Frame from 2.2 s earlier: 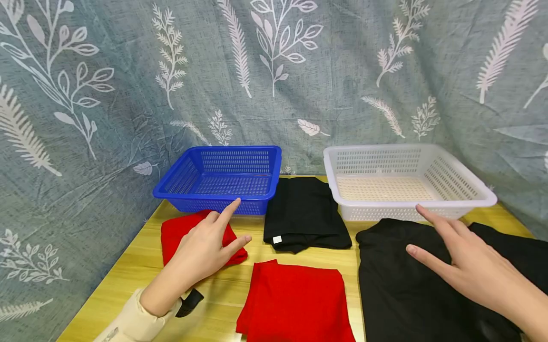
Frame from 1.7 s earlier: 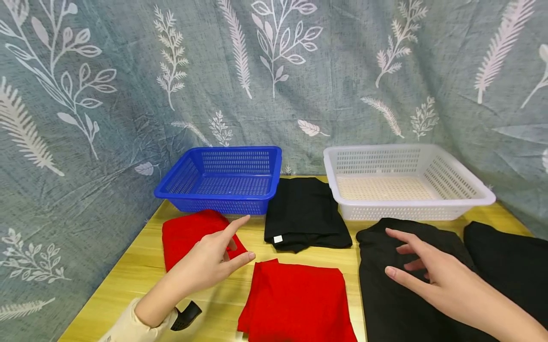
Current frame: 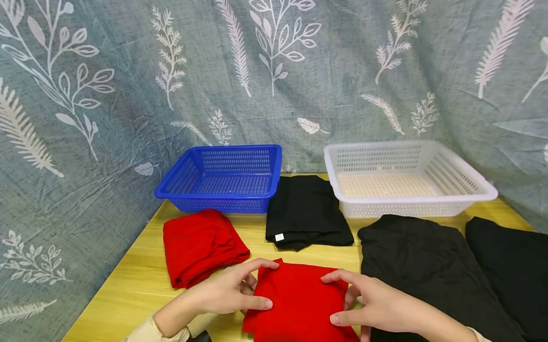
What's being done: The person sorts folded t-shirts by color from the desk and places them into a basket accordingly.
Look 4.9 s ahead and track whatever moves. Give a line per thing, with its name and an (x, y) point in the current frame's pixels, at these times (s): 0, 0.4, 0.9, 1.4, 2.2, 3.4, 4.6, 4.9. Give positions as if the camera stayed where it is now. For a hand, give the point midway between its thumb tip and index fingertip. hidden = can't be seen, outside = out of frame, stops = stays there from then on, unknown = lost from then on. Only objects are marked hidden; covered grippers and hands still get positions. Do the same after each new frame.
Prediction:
folded red t-shirt: (300, 303) (300, 304) (299, 302) (298, 292) (280, 258) (246, 194) (231, 152) (231, 150)
left hand: (281, 280) (285, 283) (288, 286) (285, 275) (266, 238) (236, 181) (223, 140) (223, 140)
right hand: (331, 295) (323, 291) (319, 290) (319, 276) (301, 241) (267, 180) (250, 140) (248, 140)

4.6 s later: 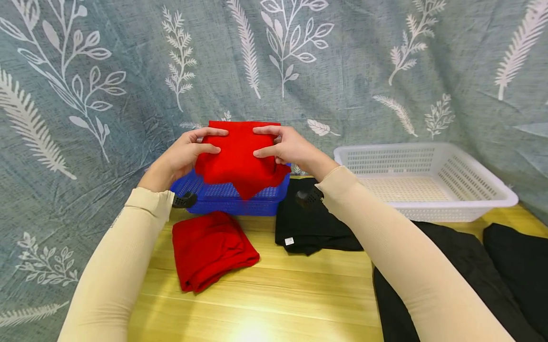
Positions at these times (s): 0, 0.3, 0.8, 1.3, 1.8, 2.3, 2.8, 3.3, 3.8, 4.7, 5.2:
folded red t-shirt: (241, 155) (242, 152) (241, 165) (239, 170) (245, 186) stops
left hand: (233, 142) (233, 142) (235, 156) (226, 162) (222, 166) (223, 165) (217, 167) (214, 180) (212, 196) (202, 220) (205, 226)
right hand: (261, 143) (259, 142) (258, 156) (258, 158) (267, 160) (267, 162) (265, 173) (269, 188) (261, 215) (245, 255) (240, 264)

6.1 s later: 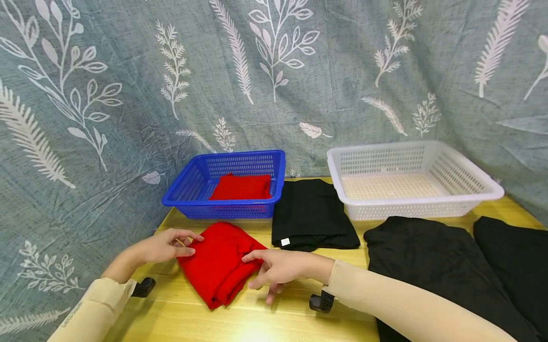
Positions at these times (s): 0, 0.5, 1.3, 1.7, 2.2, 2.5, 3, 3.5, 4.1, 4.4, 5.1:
folded red t-shirt: (221, 262) (227, 270) (226, 278) (227, 278) (227, 279) (227, 279) (227, 280) (227, 279) (222, 265) (220, 253) (221, 223)
left hand: (209, 244) (209, 256) (206, 265) (212, 258) (219, 263) (219, 265) (219, 267) (217, 266) (211, 253) (210, 242) (211, 213)
right hand: (252, 270) (261, 271) (264, 268) (259, 269) (251, 267) (249, 270) (250, 274) (250, 272) (247, 261) (248, 250) (248, 220)

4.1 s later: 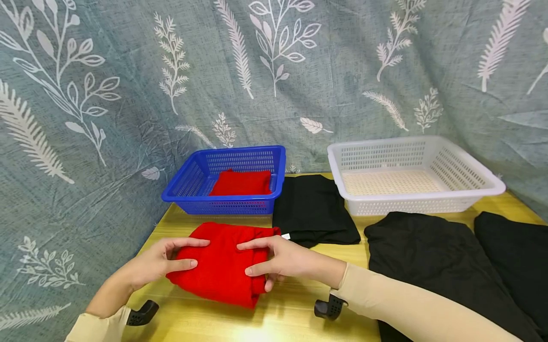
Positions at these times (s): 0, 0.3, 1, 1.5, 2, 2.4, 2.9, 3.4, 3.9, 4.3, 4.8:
folded red t-shirt: (223, 261) (221, 249) (222, 219) (227, 198) (230, 179) (231, 168) (232, 164) (235, 177) (238, 183) stops
left hand: (212, 249) (210, 238) (211, 209) (215, 191) (219, 171) (219, 162) (222, 159) (215, 168) (219, 170) (228, 171) (243, 174)
right hand: (248, 257) (248, 246) (248, 216) (252, 195) (255, 174) (255, 163) (255, 159) (259, 161) (261, 166) (266, 170) (270, 176)

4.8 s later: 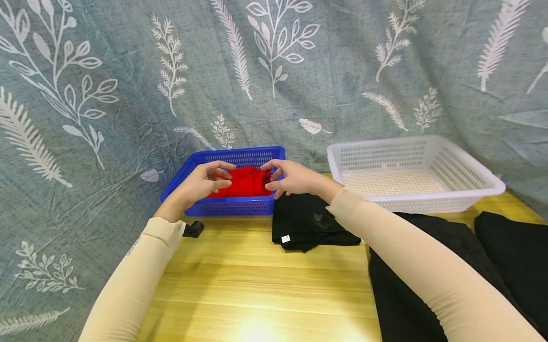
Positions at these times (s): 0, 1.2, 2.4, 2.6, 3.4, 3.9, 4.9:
folded black t-shirt: (411, 294) (411, 294) (411, 294) (411, 294) (435, 293) (415, 294) (403, 292)
left hand: (242, 175) (301, 210) (392, 320) (397, 328) (365, 303) (345, 275) (327, 282)
right hand: (269, 177) (327, 205) (413, 225) (414, 230) (416, 244) (425, 260) (439, 262)

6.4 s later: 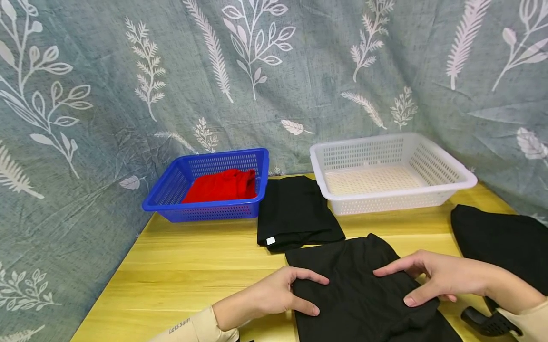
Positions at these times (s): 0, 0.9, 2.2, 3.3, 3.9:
folded black t-shirt: (366, 292) (365, 289) (368, 213) (380, 173) (382, 163)
left hand: (328, 293) (328, 281) (334, 200) (350, 158) (349, 151)
right hand: (393, 280) (399, 271) (406, 197) (409, 158) (408, 146)

